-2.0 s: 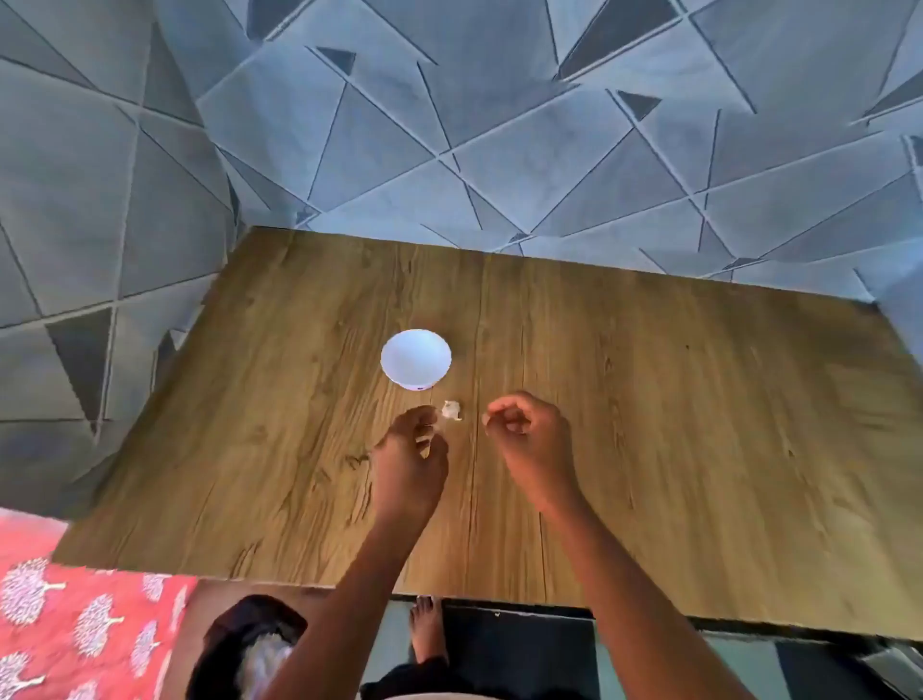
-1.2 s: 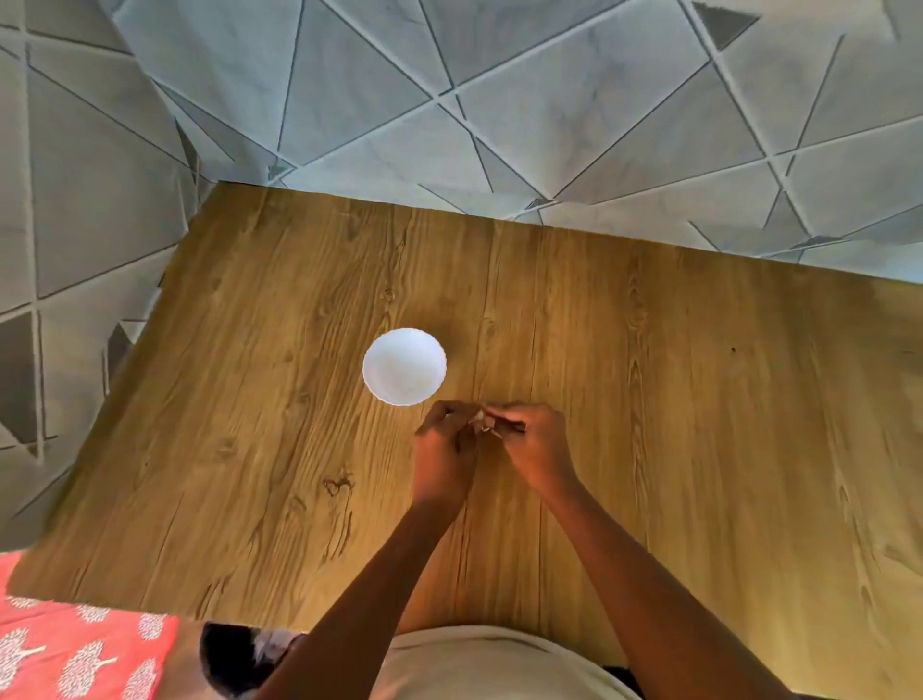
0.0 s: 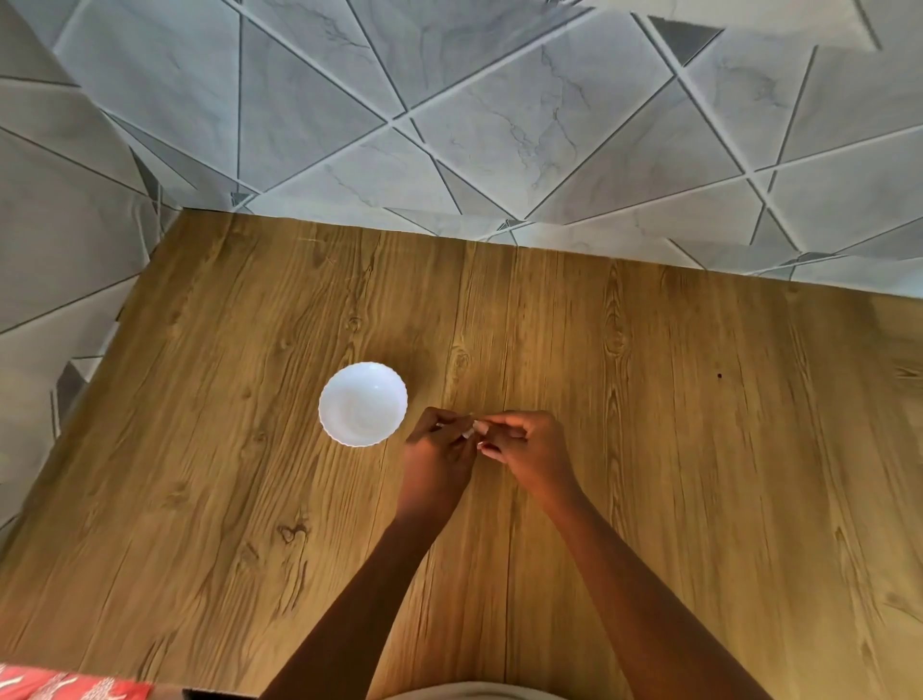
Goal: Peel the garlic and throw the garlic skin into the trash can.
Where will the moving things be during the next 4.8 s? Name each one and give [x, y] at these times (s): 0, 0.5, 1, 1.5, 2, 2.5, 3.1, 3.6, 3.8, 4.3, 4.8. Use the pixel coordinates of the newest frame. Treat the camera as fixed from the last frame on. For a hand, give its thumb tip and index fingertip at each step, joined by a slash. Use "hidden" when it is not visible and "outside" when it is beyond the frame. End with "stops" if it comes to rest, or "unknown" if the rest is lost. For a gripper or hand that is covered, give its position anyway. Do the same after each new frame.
garlic clove: hidden hidden [485, 482] [473, 484] [484, 490] [479, 514] [476, 516] [473, 517] [482, 515] [472, 507] [481, 522]
left hand: [471, 438]/[473, 419] [464, 433]/[462, 415] [471, 481]/[475, 464] [467, 486]/[474, 467] [451, 473]/[454, 460] [439, 525]/[442, 509] [439, 524]/[445, 507] [465, 521]/[469, 509] [475, 519]/[484, 511] [468, 505]/[475, 501] [473, 516]/[481, 515]
right hand: [482, 430]/[482, 423] [499, 438]/[497, 433] [489, 483]/[489, 471] [478, 488]/[483, 473] [488, 489]/[478, 482] [483, 513]/[472, 517] [479, 505]/[479, 501] [484, 508]/[476, 515] [494, 503]/[488, 516] [519, 520]/[502, 513] [491, 523]/[483, 510]

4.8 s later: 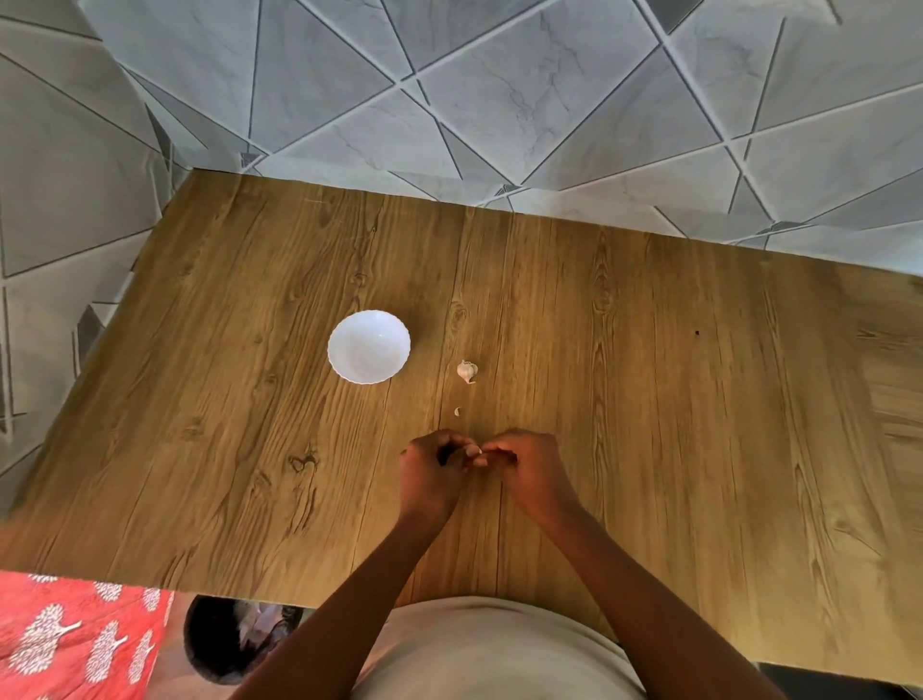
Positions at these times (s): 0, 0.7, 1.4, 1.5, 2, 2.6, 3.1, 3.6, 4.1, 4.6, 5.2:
right hand: [486, 454]/[479, 443] [493, 478]/[487, 467] [491, 462]/[484, 458] [493, 450]/[480, 455] [486, 450]/[477, 442] [480, 450]/[476, 454] [488, 446]/[483, 450] [496, 455]/[490, 443] [495, 449]/[488, 442] stops

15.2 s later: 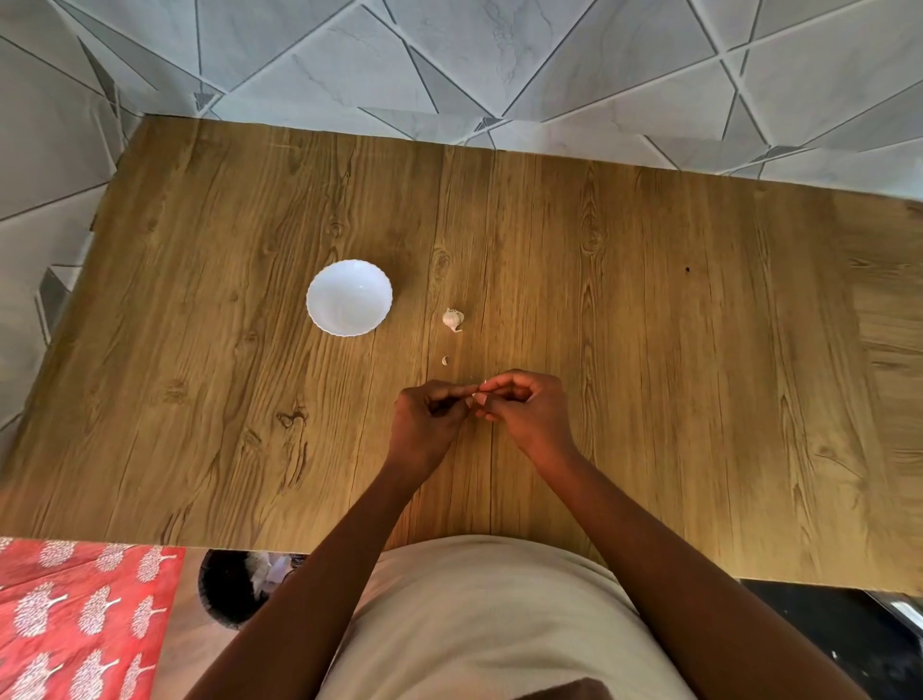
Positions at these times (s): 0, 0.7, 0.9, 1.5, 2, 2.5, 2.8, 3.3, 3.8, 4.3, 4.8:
garlic clove: [476, 397] [475, 397] [474, 397] [477, 398] [481, 398] [446, 398] [382, 412] stops
left hand: [468, 403]/[473, 386] [467, 399]/[470, 385] [468, 399]/[467, 382] [469, 399]/[468, 386] [456, 412]/[462, 401] [417, 420]/[420, 408] [351, 447]/[356, 432] [426, 451]/[431, 426] [409, 459]/[411, 439] [393, 468]/[394, 446] [414, 462]/[416, 430]
right hand: [480, 399]/[485, 389] [478, 400]/[478, 389] [476, 398]/[474, 389] [486, 397]/[478, 390] [491, 401]/[483, 401] [456, 400]/[449, 402] [393, 411]/[386, 412] [518, 403]/[510, 377] [474, 416]/[472, 380] [453, 448]/[427, 410] [457, 433]/[454, 401]

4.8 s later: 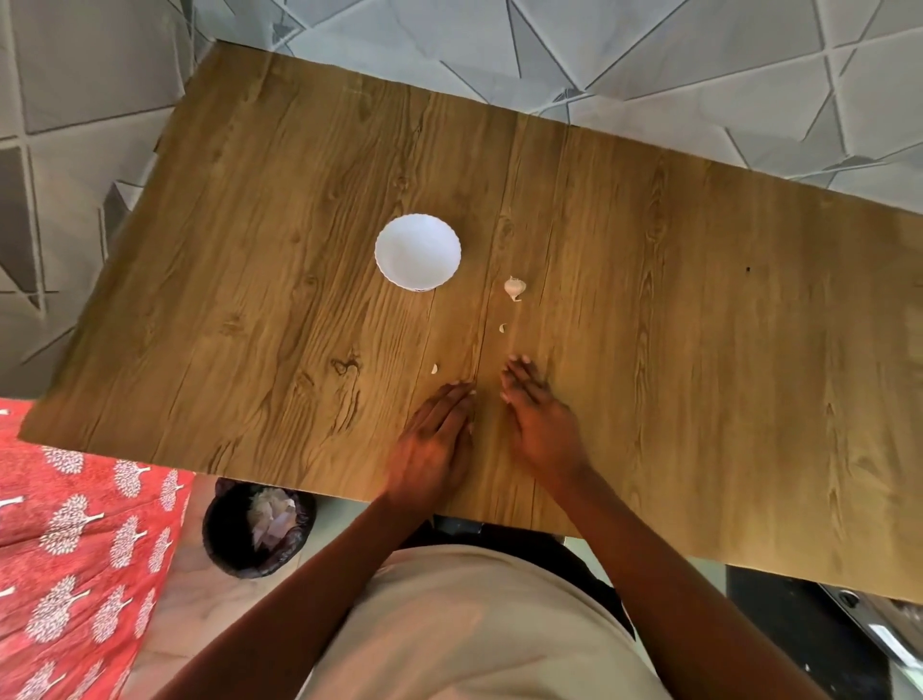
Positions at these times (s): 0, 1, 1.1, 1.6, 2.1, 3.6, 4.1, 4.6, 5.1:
garlic skin scraps: hidden [486, 417] [489, 413] [466, 424] [445, 449] [442, 458] [454, 459] stops
left hand: [465, 423]/[470, 392] [470, 359]/[528, 356] [474, 356]/[532, 351] [446, 371]/[499, 357] [411, 403]/[465, 373] [427, 403]/[487, 397] [441, 405]/[496, 397] [450, 403]/[504, 398] [446, 402]/[505, 399]
right hand: [509, 400]/[507, 369] [494, 410]/[482, 397] [502, 408]/[493, 399] [572, 355]/[566, 340] [541, 396]/[514, 372] [455, 448]/[455, 446] [465, 455]/[457, 437] [597, 460]/[611, 445] [574, 428]/[574, 419]

